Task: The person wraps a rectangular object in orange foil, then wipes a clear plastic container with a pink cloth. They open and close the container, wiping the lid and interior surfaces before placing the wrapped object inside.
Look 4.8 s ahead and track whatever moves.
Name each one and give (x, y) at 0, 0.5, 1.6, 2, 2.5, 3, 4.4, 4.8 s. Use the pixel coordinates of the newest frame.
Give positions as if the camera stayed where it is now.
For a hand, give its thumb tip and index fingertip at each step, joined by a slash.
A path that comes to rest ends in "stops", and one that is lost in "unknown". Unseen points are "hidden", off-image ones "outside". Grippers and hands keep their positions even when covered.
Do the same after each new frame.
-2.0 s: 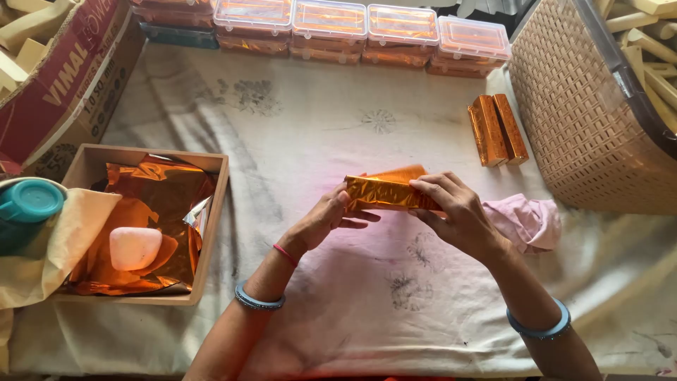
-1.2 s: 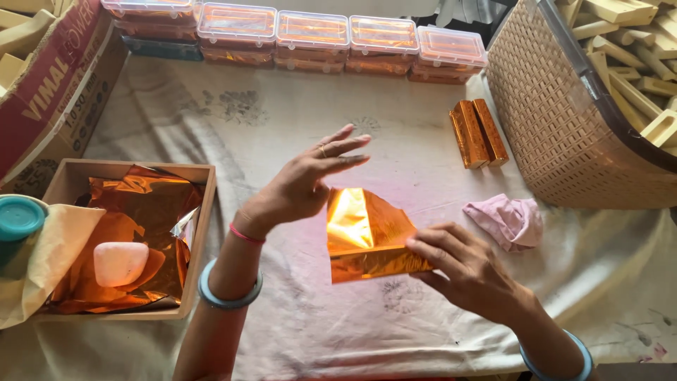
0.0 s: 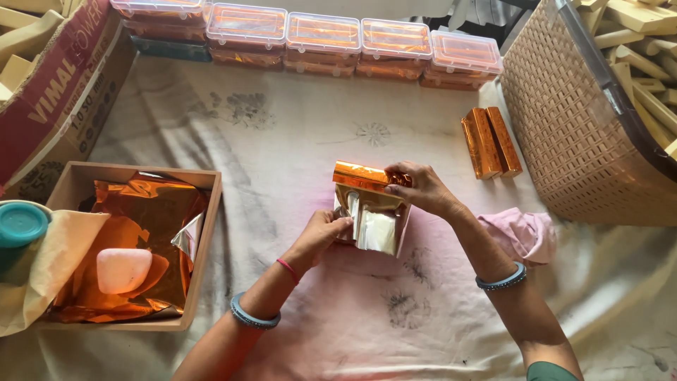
left hand: (351, 218)/(351, 227) (330, 167)/(320, 168) (358, 168)/(346, 184) (386, 168)/(385, 132) (354, 196)/(356, 202) (347, 191)/(342, 186) (358, 191)/(366, 170) (355, 193)/(365, 172)
right hand: (386, 190)/(385, 172) (382, 188)/(376, 174) (385, 193)/(382, 174) (381, 190)/(384, 177) (382, 195)/(382, 173) (384, 193)/(381, 173) (401, 220)/(404, 211) (420, 207)/(420, 194)

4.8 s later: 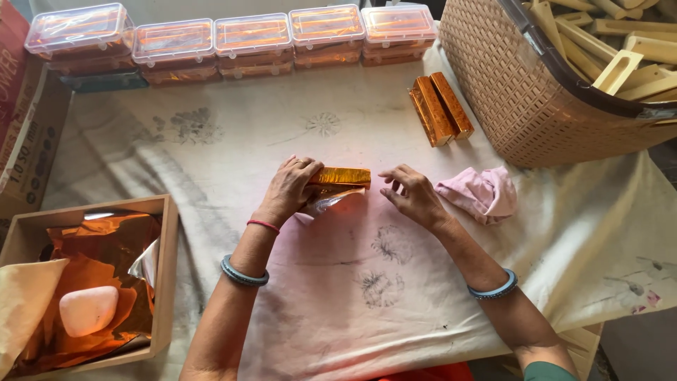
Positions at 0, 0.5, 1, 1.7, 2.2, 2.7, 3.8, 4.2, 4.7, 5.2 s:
orange foil-wrapped bar: (335, 178) (335, 177) (336, 179) (335, 178) (330, 177) (320, 180) (325, 180) (331, 181) (321, 180) (321, 180)
left hand: (316, 190)/(321, 167) (316, 191)/(322, 165) (312, 188)/(321, 166) (320, 189)/(321, 164) (318, 189)/(312, 162) (306, 191)/(298, 167) (301, 190)/(294, 165) (303, 190)/(298, 171) (320, 213)/(303, 188) (292, 212)/(297, 208)
right hand: (382, 190)/(380, 177) (373, 178)/(362, 155) (392, 175)/(387, 165) (378, 175)/(379, 173) (345, 181)/(345, 167) (345, 184)/(335, 168) (353, 185)/(344, 161) (348, 183)/(341, 166) (343, 182)/(342, 167) (350, 183)/(342, 167)

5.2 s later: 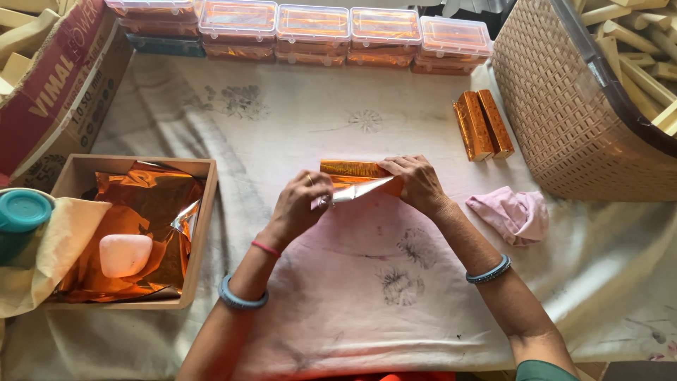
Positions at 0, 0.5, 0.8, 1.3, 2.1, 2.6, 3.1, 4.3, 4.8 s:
left hand: (326, 198)/(332, 195) (335, 179)/(327, 178) (352, 183)/(345, 166) (356, 218)/(363, 179) (333, 185)/(340, 161) (338, 179)/(341, 162) (341, 195)/(339, 167) (351, 210)/(348, 205) (346, 210)/(340, 207)
right hand: (385, 181)/(380, 163) (383, 185)/(381, 167) (384, 187)/(382, 167) (382, 187)/(382, 166) (384, 187)/(381, 167) (381, 192)/(382, 170) (384, 193)/(383, 177) (378, 192)/(377, 172) (372, 187)/(374, 170)

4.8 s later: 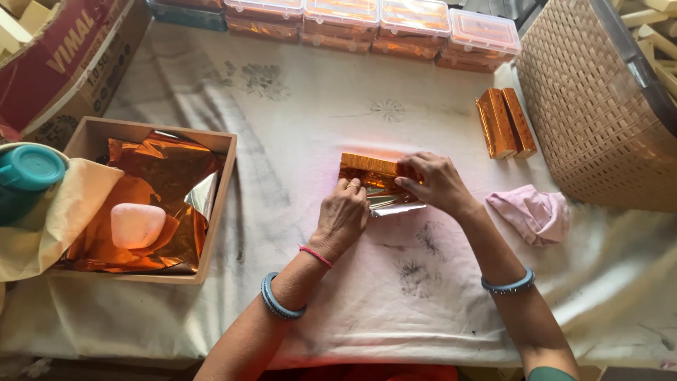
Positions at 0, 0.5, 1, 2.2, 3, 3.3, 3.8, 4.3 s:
orange foil-wrapped bar: (378, 170) (375, 173) (371, 179) (376, 179) (378, 185) (380, 184) (379, 186) (377, 189)
left hand: (367, 201)/(360, 197) (365, 203)/(359, 201) (349, 172)/(339, 157) (350, 183)/(345, 164) (364, 185)/(361, 171) (365, 188)/(360, 174) (364, 192)/(362, 170) (362, 193)/(358, 178)
right hand: (397, 179)/(400, 161) (396, 186)/(397, 166) (396, 192)/(393, 170) (396, 192)/(396, 167) (397, 195)/(398, 173) (398, 190)/(397, 173) (395, 197)/(389, 173) (392, 204)/(394, 180)

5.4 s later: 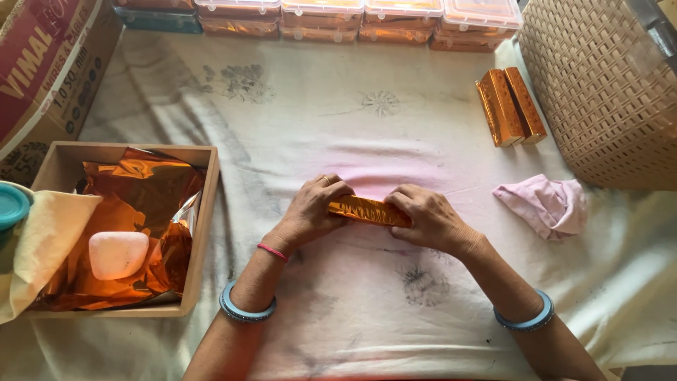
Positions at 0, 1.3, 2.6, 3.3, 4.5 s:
orange foil-wrapped bar: (369, 211) (399, 164) (479, 107) (481, 110) (487, 113)
left hand: (352, 218)/(349, 197) (382, 257)/(383, 242) (393, 280)/(390, 258) (395, 274)/(389, 255) (397, 259)/(395, 251)
right hand: (392, 229)/(389, 204) (418, 169)/(406, 167) (471, 125)/(486, 115) (474, 145)/(496, 124) (532, 133)/(542, 112)

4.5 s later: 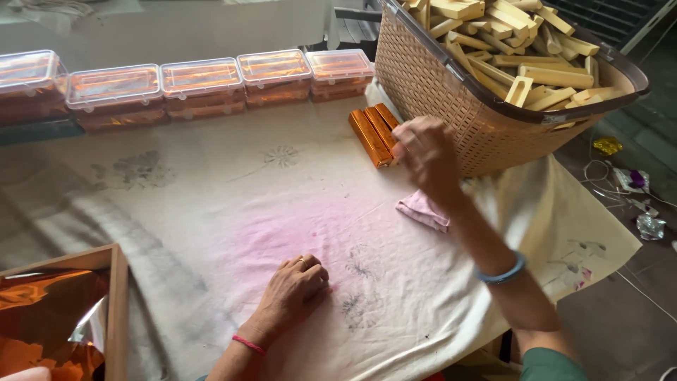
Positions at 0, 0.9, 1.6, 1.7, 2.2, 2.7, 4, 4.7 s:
cream slotted block: (518, 91) (533, 98) hidden hidden hidden hidden (312, 210) (305, 198)
cream slotted block: hidden hidden hidden hidden (515, 28) (528, 21) (266, 239) (291, 197)
left hand: (326, 290)/(322, 284) (327, 285)/(324, 281) (320, 306)/(316, 303) (321, 303)/(317, 300) (320, 301)/(319, 298) (320, 289)/(318, 284) (271, 248)/(287, 250) (291, 258)/(294, 248)
right hand: (396, 149)/(396, 131) (534, 92)/(548, 62) (506, 51)/(514, 24) (505, 51)/(510, 28) (502, 44)/(505, 24) (551, 17)/(553, 10) (292, 246)/(294, 237) (309, 229)/(300, 198)

